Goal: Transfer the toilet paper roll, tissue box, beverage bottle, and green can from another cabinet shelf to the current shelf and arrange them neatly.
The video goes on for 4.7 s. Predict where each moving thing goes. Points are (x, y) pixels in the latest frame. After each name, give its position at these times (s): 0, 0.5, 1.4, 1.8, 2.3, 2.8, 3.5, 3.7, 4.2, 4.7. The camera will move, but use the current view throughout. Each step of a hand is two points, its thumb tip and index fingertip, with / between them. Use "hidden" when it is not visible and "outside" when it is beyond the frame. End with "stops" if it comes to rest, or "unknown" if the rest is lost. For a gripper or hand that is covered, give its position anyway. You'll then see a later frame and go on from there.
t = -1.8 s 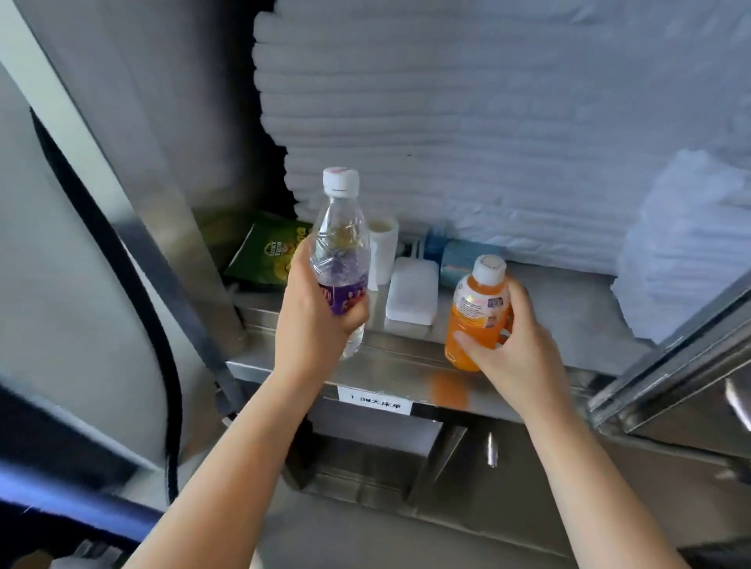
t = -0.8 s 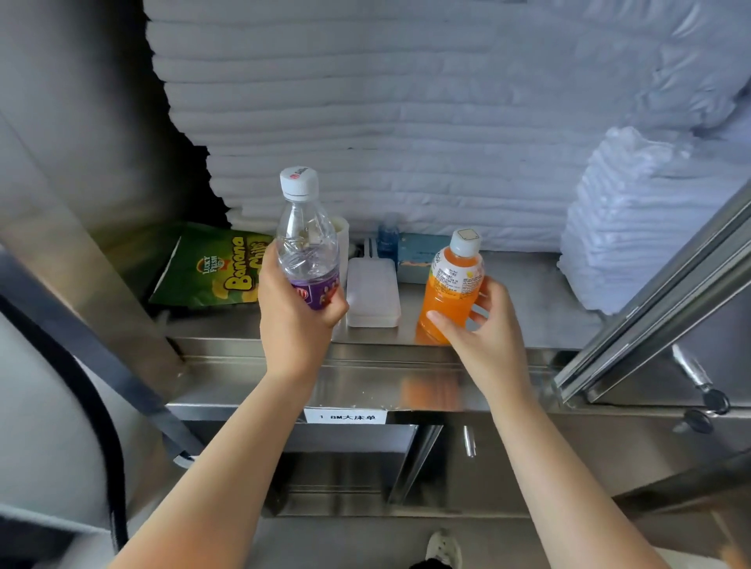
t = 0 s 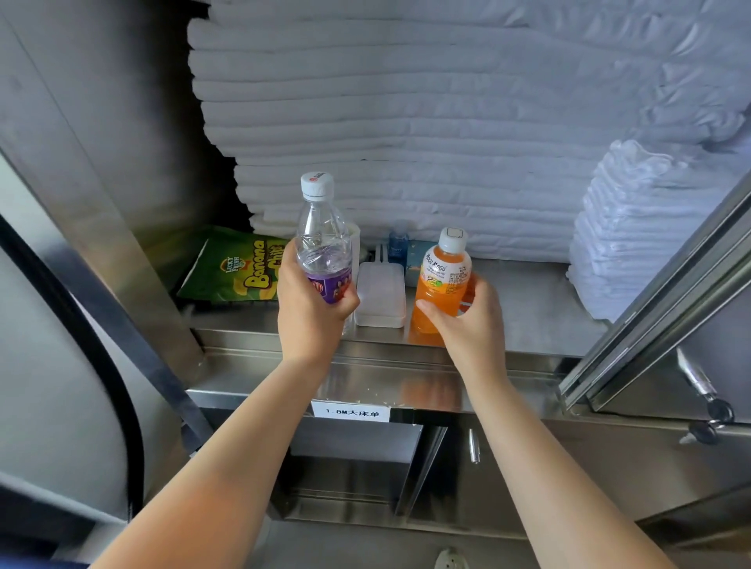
clear water bottle with purple label: (324, 255) (324, 254) (325, 256) (324, 256) (323, 249) (265, 255) (250, 251) (249, 253) (236, 253) (195, 250)
orange juice bottle: (442, 283) (433, 282) (434, 283) (434, 284) (432, 284) (428, 290) (376, 267) (309, 276) (278, 283) (242, 283)
left hand: (355, 286)/(305, 238) (354, 285)/(305, 241) (355, 290)/(304, 240) (350, 312)/(301, 269) (347, 306)/(296, 261) (285, 307)/(248, 271) (274, 357)/(277, 304) (275, 358)/(277, 306) (273, 368)/(260, 312) (252, 366)/(229, 311)
right hand: (419, 300)/(457, 273) (426, 302)/(442, 273) (423, 300)/(447, 277) (425, 300)/(450, 276) (424, 300)/(448, 276) (424, 307)/(447, 283) (384, 284)/(400, 270) (312, 299)/(334, 266) (283, 303)/(305, 268) (250, 308)/(278, 273)

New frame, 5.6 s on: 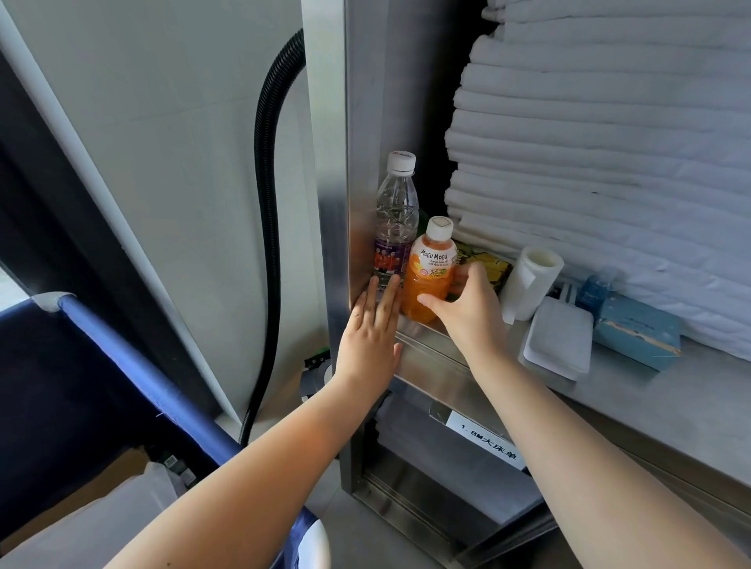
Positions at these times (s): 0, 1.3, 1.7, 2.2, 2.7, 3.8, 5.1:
left hand: (408, 333)/(393, 282) (405, 339)/(394, 290) (409, 343)/(399, 297) (498, 387)/(497, 340) unknown
right hand: (416, 294)/(451, 277) (417, 301)/(441, 275) (421, 319)/(441, 290) (556, 388)/(568, 359) unknown

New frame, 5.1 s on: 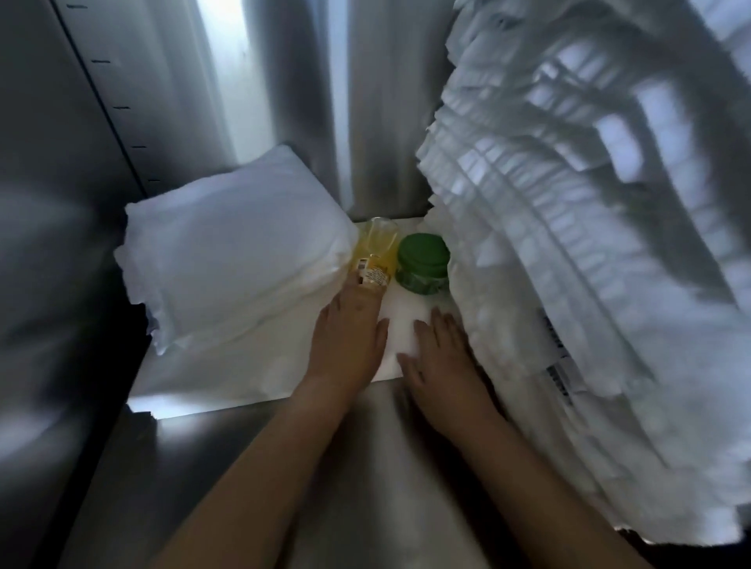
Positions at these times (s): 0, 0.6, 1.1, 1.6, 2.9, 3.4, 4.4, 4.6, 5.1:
yellow juice bottle: (374, 256) (372, 261) (358, 292) (346, 303) (345, 303) (345, 302) (345, 329) (341, 366) outside
green can with loose plastic wrap: (422, 263) (422, 263) (422, 263) (421, 268) (407, 308) (404, 286) (409, 350) (411, 391) outside
left hand: (384, 317)/(378, 278) (362, 317)/(366, 294) (336, 331)/(342, 328) (336, 349)/(338, 345) (334, 359)/(332, 349) (333, 358)/(330, 350) (338, 386)/(334, 370) (333, 435)/(327, 413) outside
right hand: (402, 349)/(418, 314) (402, 330)/(423, 298) (413, 340)/(421, 312) (408, 330)/(426, 302) (399, 409)/(397, 370) (381, 299)/(399, 261) (378, 379)/(396, 320) (386, 429)/(397, 362) outside

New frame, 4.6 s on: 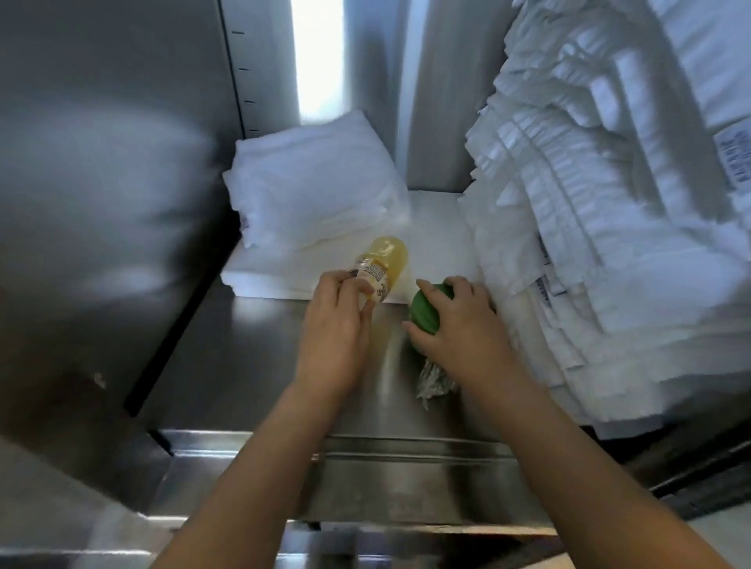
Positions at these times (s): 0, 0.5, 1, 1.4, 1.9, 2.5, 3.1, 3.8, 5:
yellow juice bottle: (379, 269) outside hidden hidden hidden hidden hidden hidden hidden
green can with loose plastic wrap: (429, 309) (386, 516) hidden hidden hidden hidden hidden hidden hidden
left hand: (367, 307)/(365, 290) outside unknown
right hand: (405, 320)/(422, 277) outside/(359, 486) unknown

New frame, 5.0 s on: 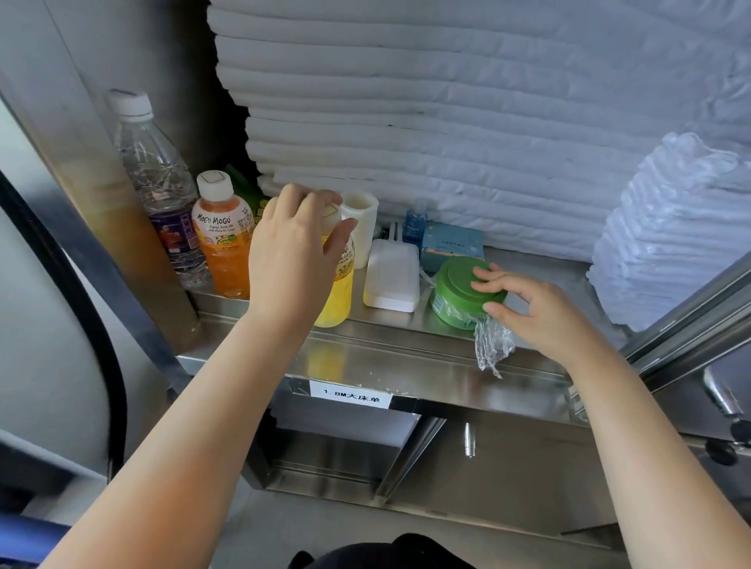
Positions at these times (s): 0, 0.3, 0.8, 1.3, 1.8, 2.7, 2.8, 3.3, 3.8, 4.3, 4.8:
yellow juice bottle: (336, 272) (336, 271) (338, 271) (339, 270) (339, 270) (337, 271) (337, 271) (338, 269) (330, 269) (317, 264) (312, 261)
green can with loose plastic wrap: (467, 293) (467, 294) (455, 291) (457, 288) stops
left hand: (345, 215)/(328, 198) (346, 213)/(329, 196) (347, 210)/(330, 196) (347, 210)/(328, 197) (347, 210)/(328, 195) (347, 210)/(330, 195) (347, 209)/(330, 195) (347, 211)/(330, 196) (323, 211)/(335, 184) (318, 221)/(326, 184) (311, 215)/(320, 188)
right hand: (480, 311)/(469, 291) (468, 315)/(473, 293) (447, 299)/(453, 272) (470, 311)/(461, 275) (492, 298)/(477, 276) (473, 301)/(468, 276) (475, 301)/(467, 276) (476, 298)/(467, 274) (344, 292)/(354, 236) (324, 280)/(338, 234) (322, 278)/(337, 233)

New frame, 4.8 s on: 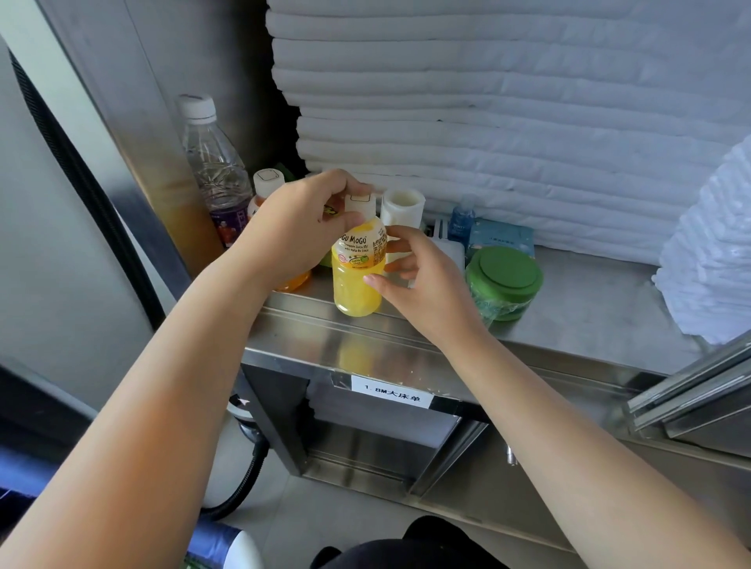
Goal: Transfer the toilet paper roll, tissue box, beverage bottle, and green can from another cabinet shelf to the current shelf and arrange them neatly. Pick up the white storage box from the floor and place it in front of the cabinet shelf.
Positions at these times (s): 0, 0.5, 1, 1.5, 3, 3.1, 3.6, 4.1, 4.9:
yellow juice bottle: (359, 257) (370, 257) (349, 249) (326, 244) (351, 253) (351, 253) hidden hidden hidden
left hand: (359, 212)/(368, 185) (388, 215)/(369, 191) (351, 204)/(356, 177) (318, 194)/(326, 168) (522, 381)/(507, 333) (617, 443)/(595, 389) outside outside outside
right hand: (367, 275)/(383, 230) (363, 273)/(383, 222) (353, 281)/(371, 239) (327, 273)/(354, 248) (558, 380)/(557, 338) (673, 456)/(660, 404) outside outside outside

